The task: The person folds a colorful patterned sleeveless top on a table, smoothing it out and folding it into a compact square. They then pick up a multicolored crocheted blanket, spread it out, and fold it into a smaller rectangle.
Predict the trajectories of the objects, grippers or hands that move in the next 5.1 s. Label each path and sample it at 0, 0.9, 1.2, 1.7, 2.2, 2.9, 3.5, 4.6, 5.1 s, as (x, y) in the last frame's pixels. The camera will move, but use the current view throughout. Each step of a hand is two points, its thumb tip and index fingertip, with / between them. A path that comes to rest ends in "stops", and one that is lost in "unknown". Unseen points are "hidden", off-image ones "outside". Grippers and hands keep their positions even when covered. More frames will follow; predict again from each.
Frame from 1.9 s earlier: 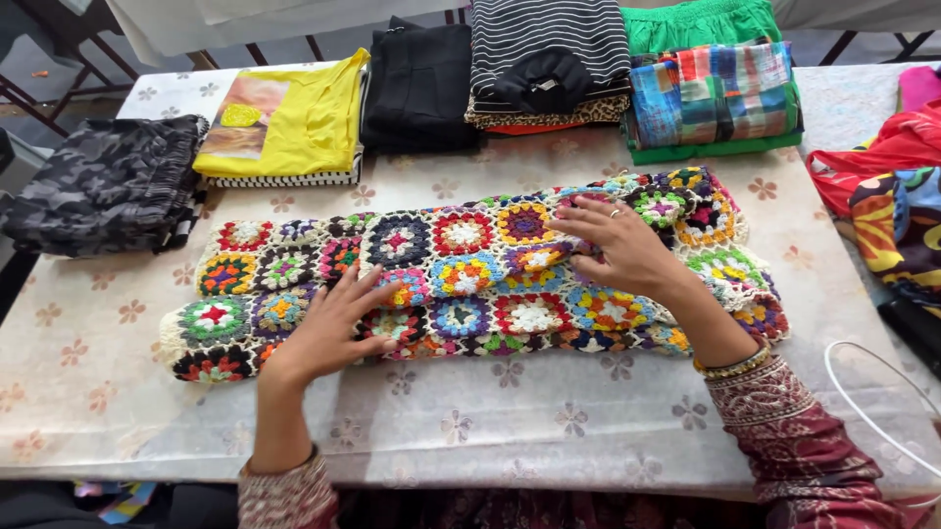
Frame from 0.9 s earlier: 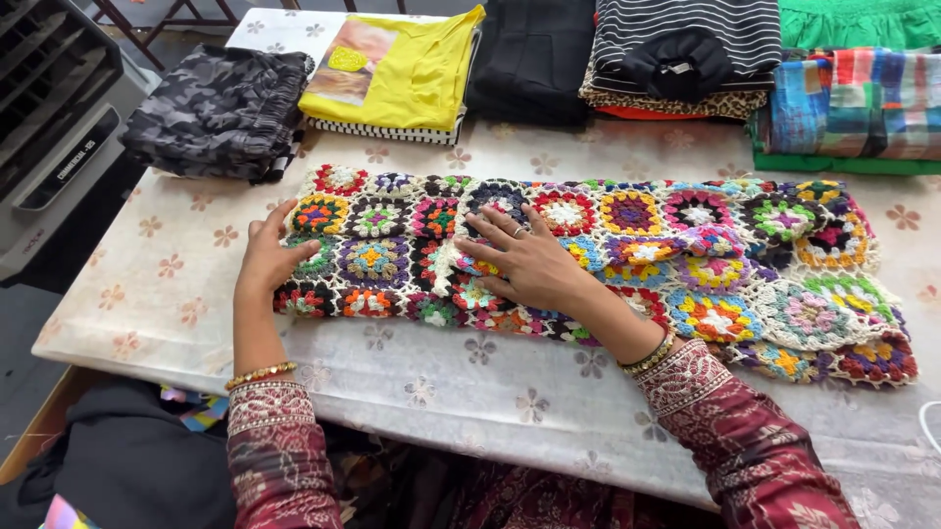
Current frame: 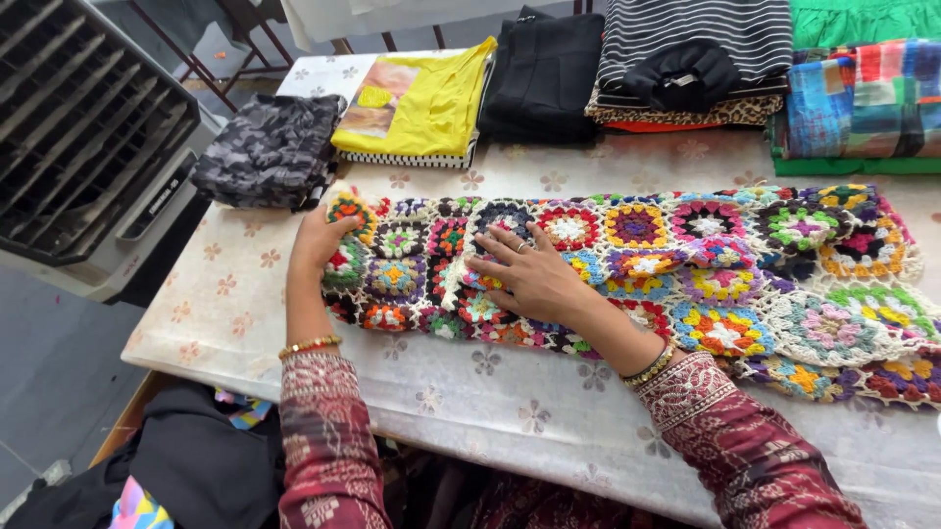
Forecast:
multicolored crocheted granny-square blanket: (625, 279) (687, 279) (681, 281) (681, 283) (685, 280) (674, 278) (681, 278) (738, 272) (761, 271)
left hand: (360, 222)/(355, 218) (483, 229)/(485, 202) (529, 341)/(554, 254) (546, 277)/(509, 218) (508, 236)/(503, 192) (416, 244)/(403, 227) (426, 219)/(481, 222) (663, 220)/(675, 174) (679, 236)/(723, 200)
right hand: (484, 296)/(467, 260) (521, 218)/(525, 199) (533, 224)/(526, 198) (535, 232)/(524, 213) (526, 242)/(531, 234) (505, 279)/(499, 229) (524, 245)/(521, 205) (812, 194)/(760, 211) (829, 261)/(829, 227)

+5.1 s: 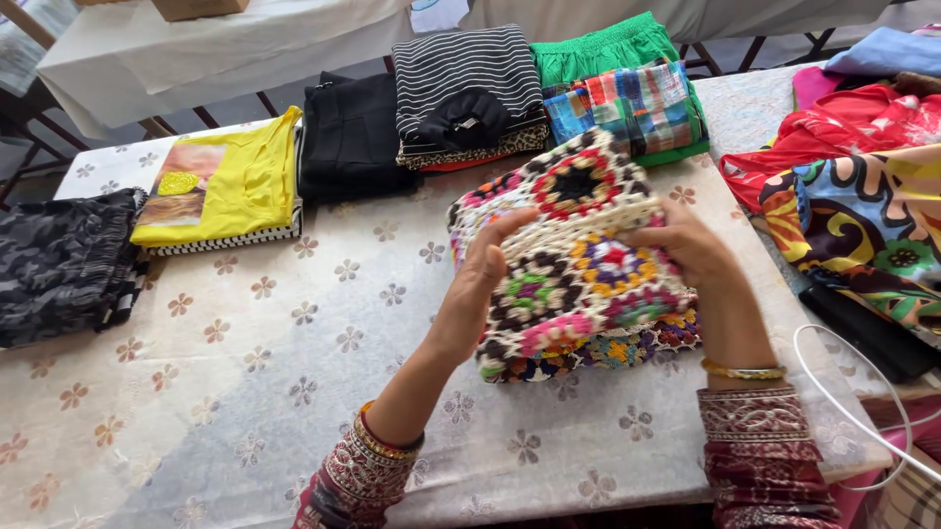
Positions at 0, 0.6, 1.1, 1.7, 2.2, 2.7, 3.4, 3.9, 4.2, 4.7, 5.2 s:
multicolored crocheted granny-square blanket: (573, 262) (596, 269) (593, 266) (572, 213) (492, 139) (475, 272) (485, 281) (487, 274) (486, 275) (481, 280) (490, 287)
left hand: (492, 251)/(526, 212) (612, 244)/(611, 192) (635, 201)/(613, 168) (561, 155)/(564, 75) (444, 194)/(404, 128) (371, 315)/(386, 300) (405, 290)/(392, 255) (421, 255)/(402, 212) (485, 248)/(470, 202) (479, 343)/(466, 287) (417, 278)/(390, 259)
right hand: (624, 241)/(619, 214) (675, 263)/(697, 230) (666, 263)/(684, 225) (655, 221)/(695, 130) (575, 166)/(558, 110) (557, 324)/(550, 302) (564, 286)/(566, 249) (551, 261)/(563, 212) (482, 278)/(486, 211) (519, 360)/(509, 299) (558, 282)/(579, 242)

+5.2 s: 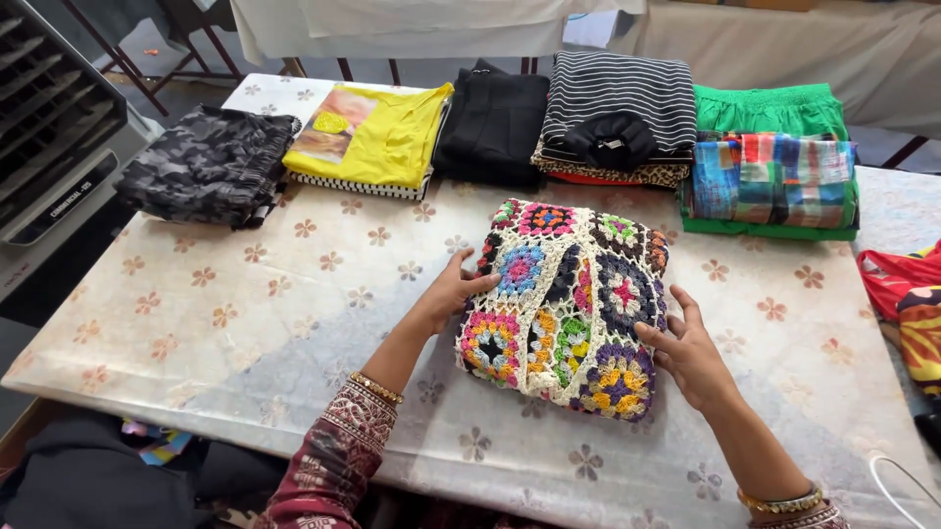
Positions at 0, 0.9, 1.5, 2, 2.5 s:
multicolored crocheted granny-square blanket: (565, 306) (287, 313) (102, 314) (156, 300) (156, 300)
left hand: (498, 276)/(473, 250) (224, 383)/(201, 334) (95, 362)/(29, 376) outside (163, 265)/(111, 246)
right hand: (641, 324)/(671, 289) (332, 277)/(326, 246) (185, 308)/(149, 274) (264, 337)/(245, 291) (428, 367)/(402, 324)

